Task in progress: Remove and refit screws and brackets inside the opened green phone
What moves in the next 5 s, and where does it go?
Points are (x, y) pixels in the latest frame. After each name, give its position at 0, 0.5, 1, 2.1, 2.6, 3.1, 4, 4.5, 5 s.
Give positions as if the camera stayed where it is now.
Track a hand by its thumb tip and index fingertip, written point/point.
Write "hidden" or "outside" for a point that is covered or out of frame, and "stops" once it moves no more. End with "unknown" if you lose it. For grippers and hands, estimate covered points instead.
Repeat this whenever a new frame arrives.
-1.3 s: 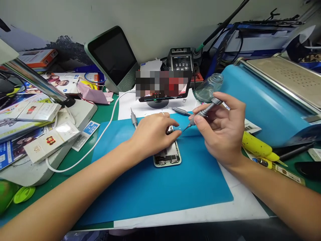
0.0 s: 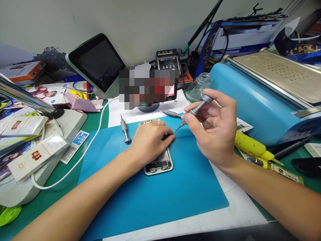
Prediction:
gray precision screwdriver with silver rings: (195, 111) (194, 111) (193, 111) (192, 111) (192, 112) (181, 145) (170, 147) (170, 159) (172, 154)
left hand: (172, 135)/(172, 137) (167, 129)/(170, 132) (168, 135)/(169, 139) (167, 134)/(170, 137) (167, 130)/(168, 134) (163, 170)/(161, 160) (166, 166)/(159, 167) (166, 165)/(157, 169) (167, 166)/(160, 167)
right hand: (186, 117)/(202, 93) (185, 116)/(203, 92) (185, 115)/(201, 92) (185, 116)/(199, 92) (183, 117)/(198, 93) (176, 150)/(174, 123) (172, 153)/(161, 133) (166, 160)/(160, 160) (180, 161)/(163, 148)

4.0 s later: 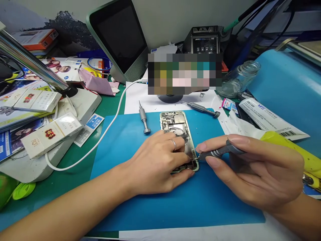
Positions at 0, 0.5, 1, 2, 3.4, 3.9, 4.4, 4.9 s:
gray precision screwdriver with silver rings: (221, 151) (216, 166) (223, 160) (224, 159) hidden hidden (227, 155) (224, 155)
right hand: (209, 156)/(227, 133) (207, 164)/(200, 163) (219, 168)/(234, 156) (221, 160)/(231, 142) unknown

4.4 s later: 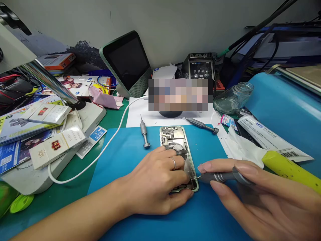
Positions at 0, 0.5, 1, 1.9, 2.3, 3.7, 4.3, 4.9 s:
gray precision screwdriver with silver rings: (222, 177) (219, 177) (220, 171) (213, 175) hidden (219, 169) (235, 177) (270, 125)
left hand: (195, 189)/(183, 187) (194, 188)/(180, 188) (194, 188)/(182, 186) (193, 189)/(181, 185) (195, 189)/(181, 188) (194, 186)/(185, 184) (201, 183)/(196, 182) (205, 160)/(201, 162)
right hand: (216, 179)/(220, 169) (215, 178)/(214, 171) (213, 175)/(217, 156) (208, 179)/(215, 159) unknown

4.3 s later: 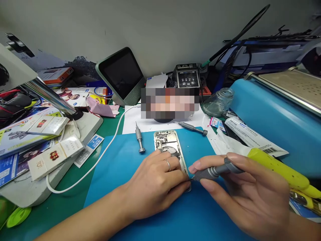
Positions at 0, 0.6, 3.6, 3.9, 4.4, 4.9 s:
gray precision screwdriver with silver rings: (214, 171) (243, 125) hidden hidden (218, 157) (223, 151)
small black phone speaker module: hidden hidden (181, 185) (181, 185) (185, 184) (147, 159)
left hand: (191, 181)/(188, 181) (195, 160)/(192, 162) (164, 181)/(163, 177) (183, 196)/(183, 178) (182, 192)/(186, 186) (143, 165)/(146, 163)
right hand: (209, 177)/(229, 153) (230, 127)/(260, 103) unknown

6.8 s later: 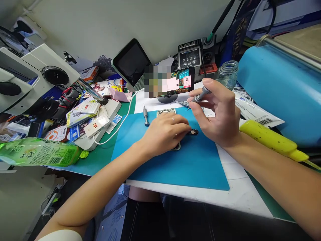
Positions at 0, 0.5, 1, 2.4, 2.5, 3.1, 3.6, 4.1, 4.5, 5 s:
gray precision screwdriver with silver rings: (200, 96) (199, 95) hidden (191, 113) (190, 112) (184, 112) (184, 112) (183, 112) (188, 112) (182, 121)
left hand: (186, 128)/(189, 131) (145, 117)/(150, 119) (142, 118)/(152, 120) (149, 122)/(154, 121) (149, 122)/(154, 121) (148, 124)/(145, 128) (149, 122)/(146, 127) (150, 121)/(146, 127) (149, 116)/(142, 122) (146, 121)/(143, 122)
right hand: (191, 109)/(205, 82) (192, 106)/(203, 75) unknown

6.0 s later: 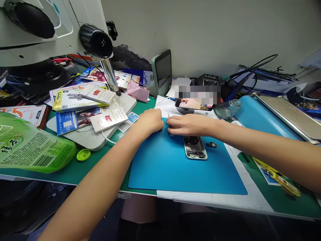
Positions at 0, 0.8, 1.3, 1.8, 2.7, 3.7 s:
dark gray precision screwdriver: hidden hidden (210, 124) (218, 122) (215, 119) (173, 129)
right hand: (175, 138)/(168, 130) (190, 129)/(186, 119) (217, 132)/(216, 124) (217, 128)/(218, 120) (214, 127)/(214, 118) (173, 135)/(172, 124)

